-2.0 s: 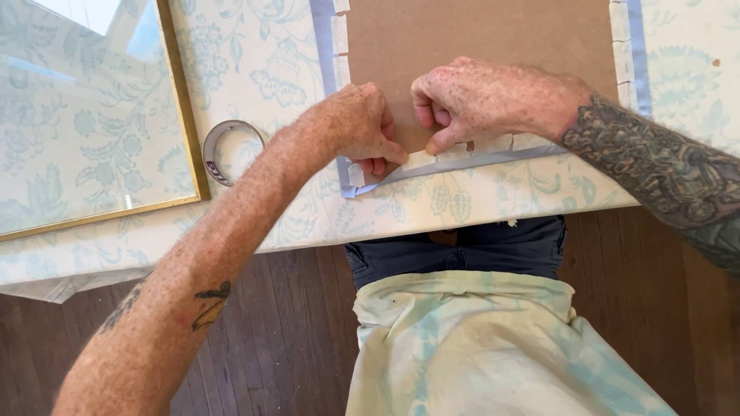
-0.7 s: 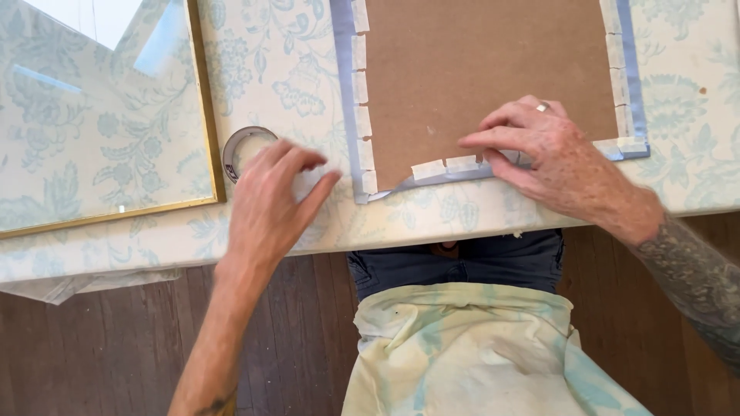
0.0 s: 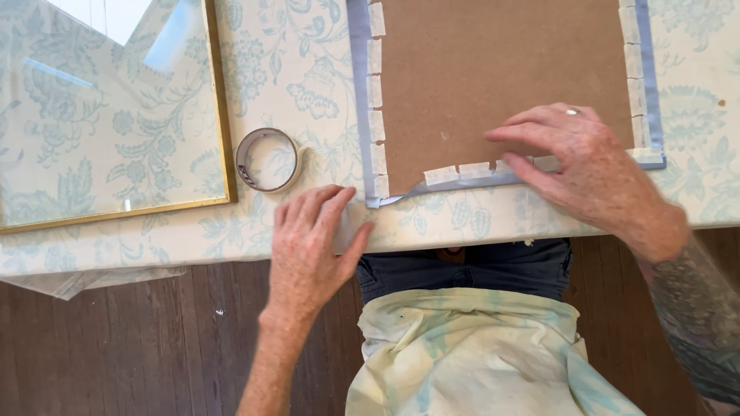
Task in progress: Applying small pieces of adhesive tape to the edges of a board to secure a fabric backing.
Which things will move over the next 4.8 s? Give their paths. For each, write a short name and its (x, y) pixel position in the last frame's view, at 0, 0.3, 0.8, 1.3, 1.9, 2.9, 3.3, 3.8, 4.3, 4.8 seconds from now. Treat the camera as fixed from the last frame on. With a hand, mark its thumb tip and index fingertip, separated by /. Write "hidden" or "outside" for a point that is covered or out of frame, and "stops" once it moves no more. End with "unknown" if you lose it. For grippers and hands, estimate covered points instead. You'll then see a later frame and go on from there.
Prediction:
roll of masking tape: (268, 161) (268, 161) (274, 161) (291, 176) (308, 169) (266, 165) (272, 166) stops
small piece of masking tape: hidden hidden hidden hidden (342, 161) (422, 156) (457, 154) (364, 145) (381, 137) (382, 165)
left hand: (368, 223)/(350, 188) (300, 197)/(290, 168) (295, 188)/(297, 164) (312, 195)/(308, 152) (342, 162)/(347, 158) (305, 164)/(297, 127) (377, 202)/(369, 202) (373, 190)/(370, 194) (367, 191)/(373, 193) (379, 199)/(383, 197)
right hand: (508, 162)/(493, 139) (484, 187)/(472, 157) (311, 168)/(286, 135) (341, 168)/(341, 158) (346, 164)/(347, 158) (382, 309)/(348, 276) (455, 221)/(456, 153) (394, 194)/(372, 144) (396, 196)/(392, 138) (397, 198)/(390, 147)

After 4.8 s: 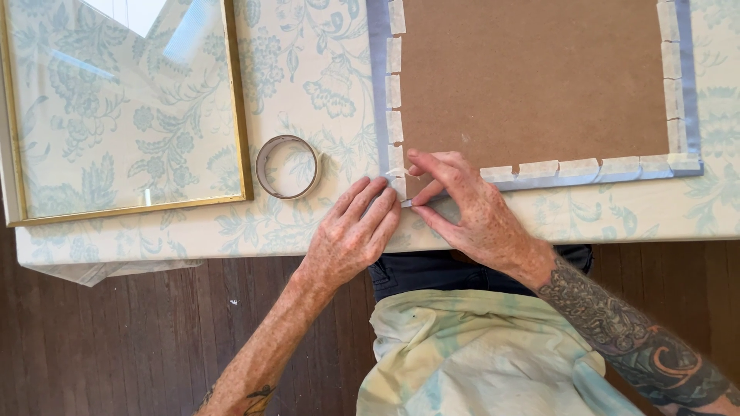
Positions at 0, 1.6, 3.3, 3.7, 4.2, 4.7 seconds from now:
small piece of masking tape: (399, 172) (402, 144) outside outside outside outside
left hand: (395, 206)/(399, 203) (403, 205)/(406, 205) (406, 188)/(412, 175) (403, 191)/(412, 165) (411, 197)/(412, 175) (412, 207)/(407, 167)
right hand: (414, 204)/(408, 154) (420, 207)/(407, 133) outside outside unknown

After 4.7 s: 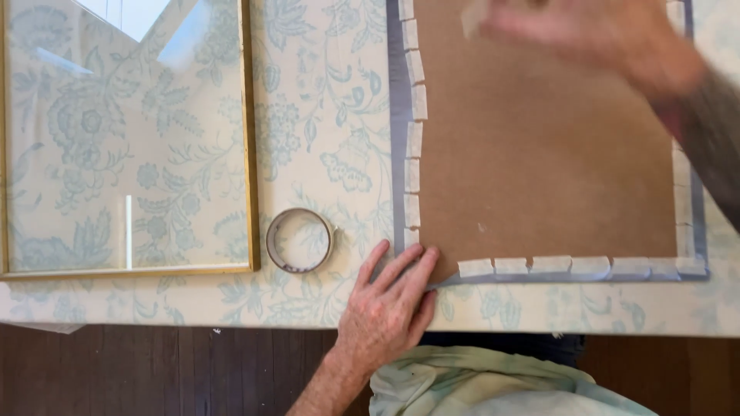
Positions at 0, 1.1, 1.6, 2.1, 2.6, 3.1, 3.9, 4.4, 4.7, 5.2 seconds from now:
small piece of masking tape: (473, 17) (452, 290) (466, 266) (446, 285) (444, 289) (441, 286) (438, 279) (438, 277) (441, 272) (446, 277)
left hand: (433, 289)/(432, 250) (427, 282)/(439, 264) (432, 289)/(428, 282) (423, 276)/(422, 278) (422, 278)/(420, 281) (421, 279)/(419, 282) (421, 278)/(419, 282) (414, 284)/(416, 280) stops
right hand: (492, 23)/(478, 1) (458, 285)/(467, 275) (477, 262)/(473, 247) (454, 281)/(452, 277) (448, 286)/(453, 265) (445, 282)/(448, 265) (435, 279)/(446, 263) (435, 279)/(437, 259) (426, 277)/(437, 251) (467, 259)/(464, 242)

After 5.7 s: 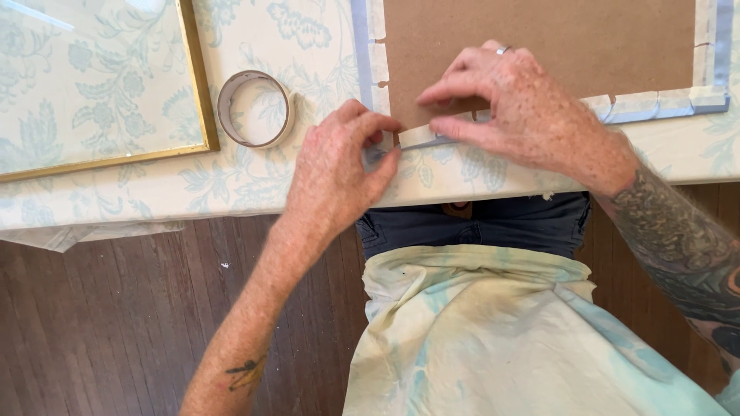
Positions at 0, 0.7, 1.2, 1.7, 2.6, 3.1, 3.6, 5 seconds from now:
left hand: (396, 150)/(398, 132) (397, 156)/(397, 141) (409, 151)/(398, 132) (401, 134)/(392, 133) (403, 130)/(391, 126) (386, 128)/(384, 124) (395, 121)/(380, 124) (408, 126)/(392, 122)
right hand: (431, 127)/(424, 104) (425, 137)/(423, 135) (425, 144)/(422, 141) (421, 142)/(428, 140) (420, 129)/(434, 129) (412, 136)/(435, 131) (416, 135)/(435, 131) (425, 136)/(440, 125)

